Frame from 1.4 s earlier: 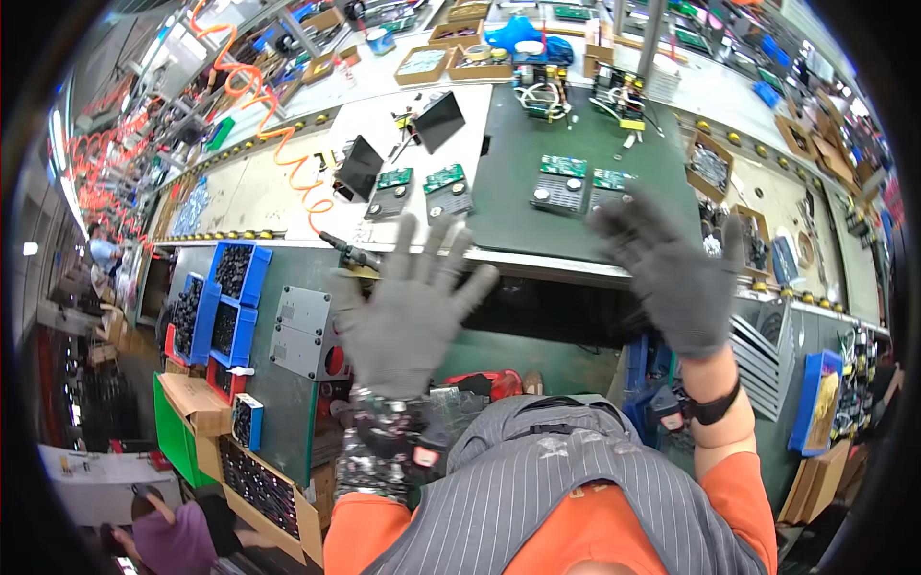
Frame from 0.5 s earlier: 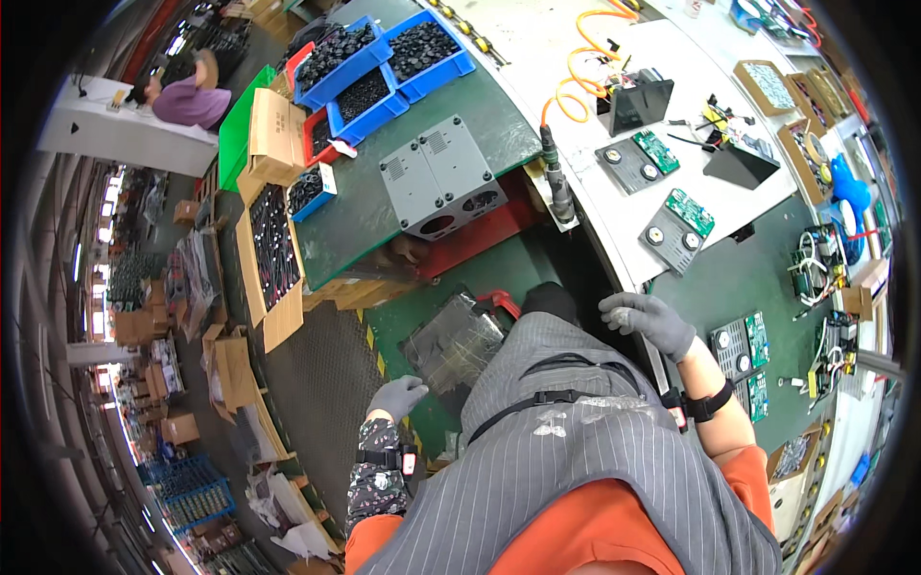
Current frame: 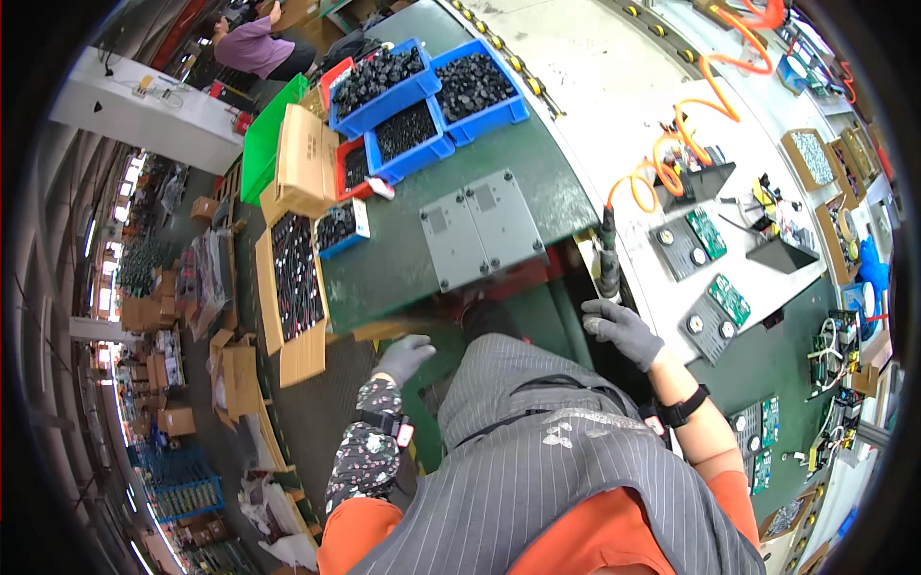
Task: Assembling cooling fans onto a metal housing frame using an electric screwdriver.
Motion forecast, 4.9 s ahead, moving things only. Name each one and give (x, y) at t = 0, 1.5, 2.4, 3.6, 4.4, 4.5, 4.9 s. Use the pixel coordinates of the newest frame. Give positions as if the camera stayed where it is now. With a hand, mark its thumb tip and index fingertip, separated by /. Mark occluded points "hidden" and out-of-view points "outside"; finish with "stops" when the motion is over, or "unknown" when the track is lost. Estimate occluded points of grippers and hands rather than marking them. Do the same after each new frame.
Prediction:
gray metal housing frame: (455, 241) (455, 241) (438, 232) stops
gray metal housing frame: (504, 220) (531, 199) (521, 235) (491, 199) stops
left hand: (432, 351)/(425, 340) (391, 260)/(387, 218) (421, 275)/(402, 245) (427, 274)/(412, 244) (322, 354)/(328, 354) (321, 348)/(330, 348) (321, 354)/(326, 360)
right hand: (592, 325)/(587, 312) (527, 244)/(531, 232) (501, 361)/(511, 359) (586, 297)/(588, 282) (623, 244)/(642, 229) (640, 249)/(658, 239) (516, 215)/(493, 208)

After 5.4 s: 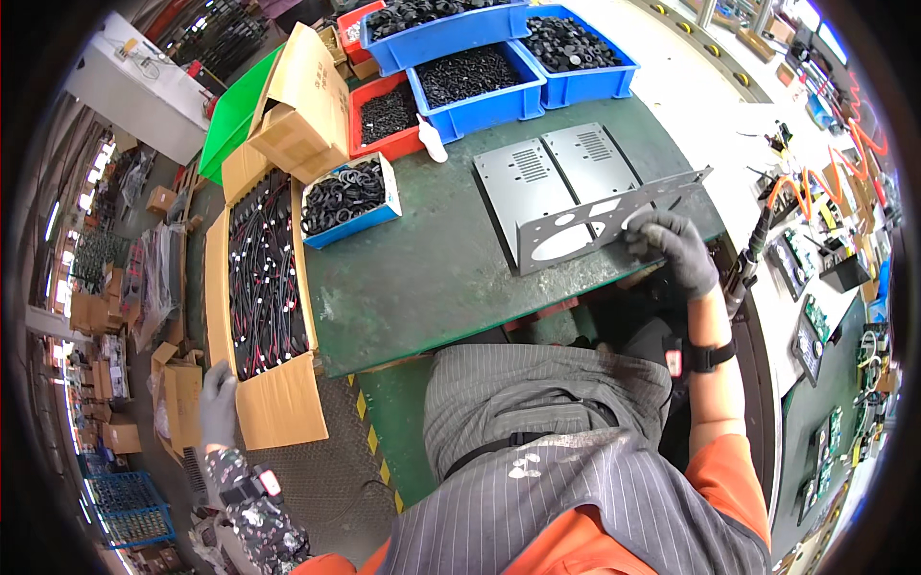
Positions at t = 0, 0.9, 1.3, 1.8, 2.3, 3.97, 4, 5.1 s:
black cooling fan: hidden hidden hidden hidden (232, 371) (573, 183) (573, 183) (560, 243)
black cooling fan: hidden hidden hidden hidden hidden (598, 120) (598, 120) (643, 200)
left hand: (227, 377)/(224, 363) (238, 357)/(232, 345) (270, 358)/(263, 360) (248, 357)/(248, 357) (231, 354)/(236, 361) (602, 50)/(573, 35) (589, 56)/(555, 23) (523, 251)/(523, 253)
right hand: (646, 228)/(630, 226) (693, 226)/(678, 217) (700, 223)/(685, 222) (703, 227)/(682, 216) (695, 233)/(678, 226) (753, 214)/(735, 203) (745, 192)/(730, 183) (666, 193)/(656, 196)

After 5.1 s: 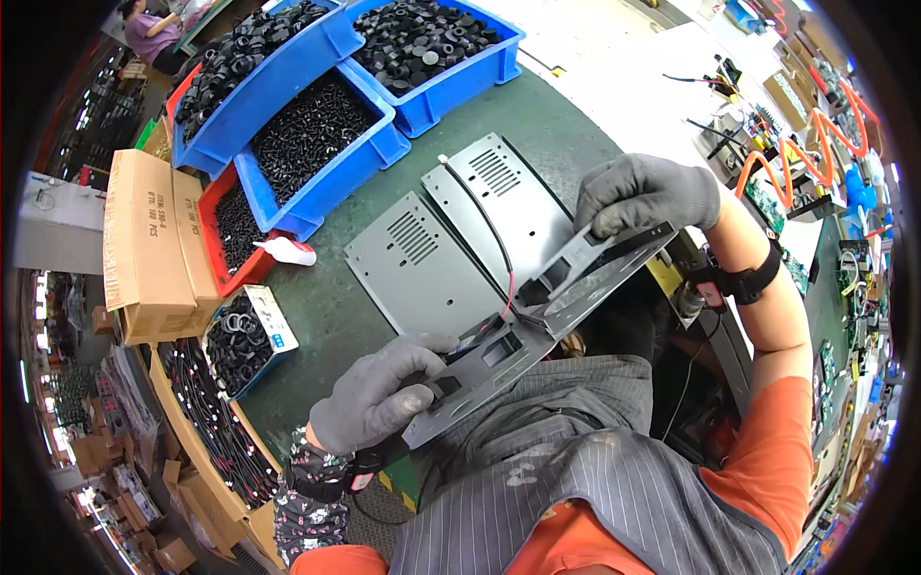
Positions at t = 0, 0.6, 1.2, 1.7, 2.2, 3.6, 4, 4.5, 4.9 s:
black cooling fan: (568, 266) (544, 198) (569, 218) (565, 246) (560, 272) stops
black panel with green circuit board: (789, 295) (789, 295) (789, 295) (789, 295) (781, 286) (799, 267) (781, 272) stops
left hand: (431, 394)/(436, 372) (420, 305)/(395, 269) (569, 234)/(551, 197) (568, 265)/(565, 220) (420, 172)/(436, 134) (289, 336)/(295, 305) (307, 362)/(317, 340) (330, 364)/(336, 359) (335, 384)/(338, 360)
right hand: (598, 232)/(585, 232) (581, 144)/(579, 167) (611, 208)/(597, 199) (624, 180)/(600, 143) (765, 326)/(774, 302) (792, 300)/(802, 284) (760, 298)/(769, 275) (714, 323)/(727, 310) (714, 318)/(721, 306)

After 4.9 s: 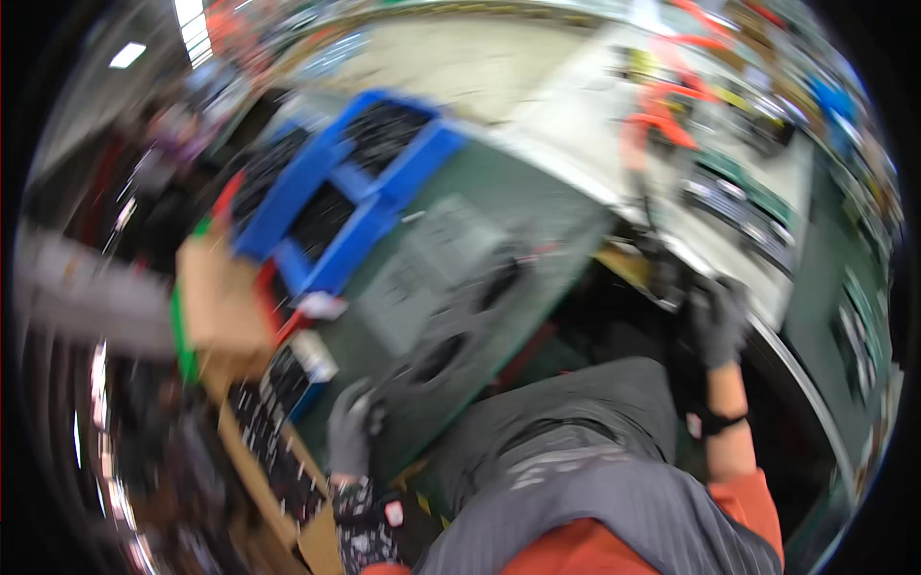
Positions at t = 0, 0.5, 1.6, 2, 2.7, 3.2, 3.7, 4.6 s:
left hand: (360, 404)/(365, 388) (202, 360)/(198, 346) (203, 342)/(205, 332) (214, 354)/(201, 342) (206, 345)/(202, 343) (211, 340)/(208, 342) (185, 337)/(186, 333) (203, 416)/(206, 411)
right hand: (700, 296)/(703, 282) (708, 277)/(712, 265) (708, 276)/(715, 268) (708, 276)/(714, 266) (708, 280)/(713, 271) (700, 288)/(707, 280) (709, 279)/(715, 270) (713, 270)/(718, 260)

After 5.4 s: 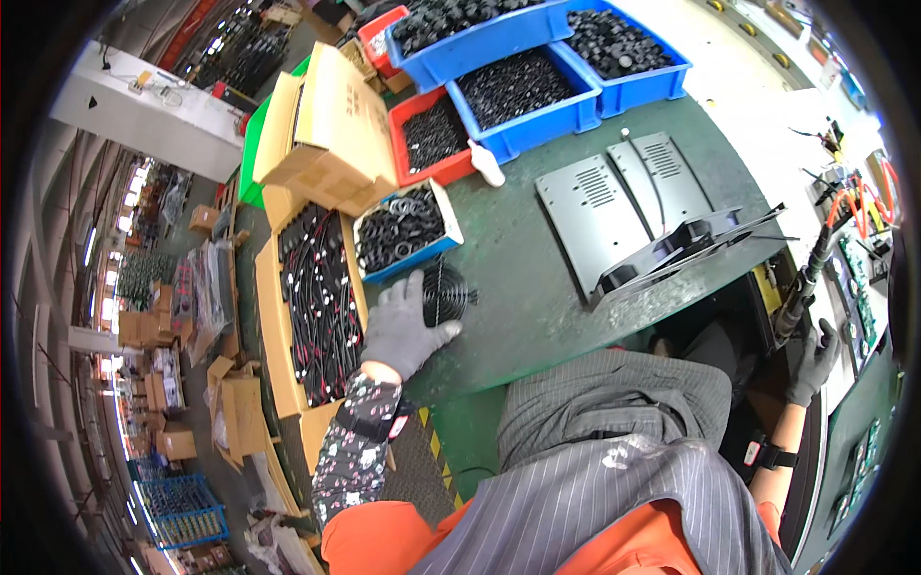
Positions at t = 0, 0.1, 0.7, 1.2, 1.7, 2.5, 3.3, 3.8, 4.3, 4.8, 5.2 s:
power screwdriver with orange coiled hose: (799, 292) (799, 292) (787, 302) (786, 344) (801, 370) (706, 387) (710, 432) (690, 419) (694, 408) (727, 395) (725, 402)
small black screws: hidden hidden hidden hidden hidden (481, 325) (654, 345) (628, 350) (648, 342) hidden hidden
left hand: (457, 333)/(411, 275) (456, 312)/(415, 259) (537, 117)/(513, 103) (508, 97)/(509, 97) (479, 59)/(481, 56) (476, 312)/(462, 308) (650, 322)/(663, 309) (646, 340)/(653, 331) (641, 304)/(664, 326) (472, 323)/(428, 279) (427, 300)/(414, 279)
right hand: (817, 329)/(825, 320) (821, 317)/(831, 304) (812, 278)/(793, 284) (774, 369)/(787, 332) (793, 368)/(783, 339) (703, 424)/(705, 364) (703, 493)/(696, 436) (684, 473)/(683, 429) (684, 468)/(684, 411) (722, 462)/(713, 391) (720, 458)/(711, 392)

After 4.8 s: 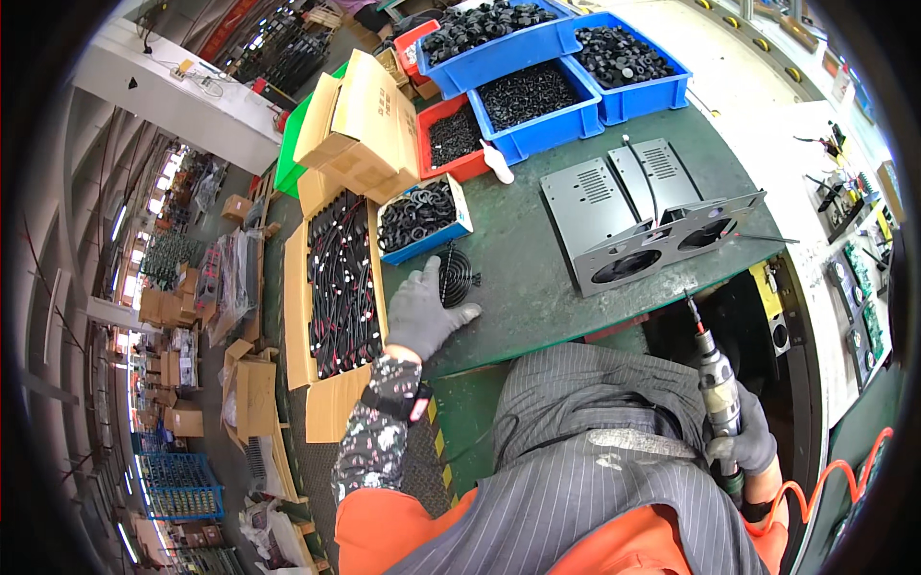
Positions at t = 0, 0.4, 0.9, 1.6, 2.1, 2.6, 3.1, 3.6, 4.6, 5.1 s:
power screwdriver with orange coiled hose: (718, 391) (715, 398) (703, 419) (733, 395) (774, 344) (773, 338) (776, 350) (783, 354) (779, 354) (745, 339)
round wire fan grille: (452, 276) (449, 278) (565, 342) (678, 313) (707, 252) (710, 254) (717, 270) (718, 279) (703, 266) (696, 260)
left hand: (476, 305)/(440, 263) (436, 281)/(428, 262) (536, 339)/(511, 350) (645, 340)/(634, 321) (682, 289)/(665, 279) (678, 315)/(673, 302) (696, 221)/(683, 217) (705, 209)/(696, 228) (718, 218)/(709, 240) (667, 230)/(655, 219)
right hand: (708, 457)/(704, 387) (706, 452)/(703, 388) (688, 484)/(691, 413) (720, 455)/(720, 399) (764, 393)/(761, 347) (763, 392)/(757, 336) (763, 402)/(761, 355) (773, 406)/(768, 361) (764, 407)/(765, 351) (731, 372)/(734, 339)

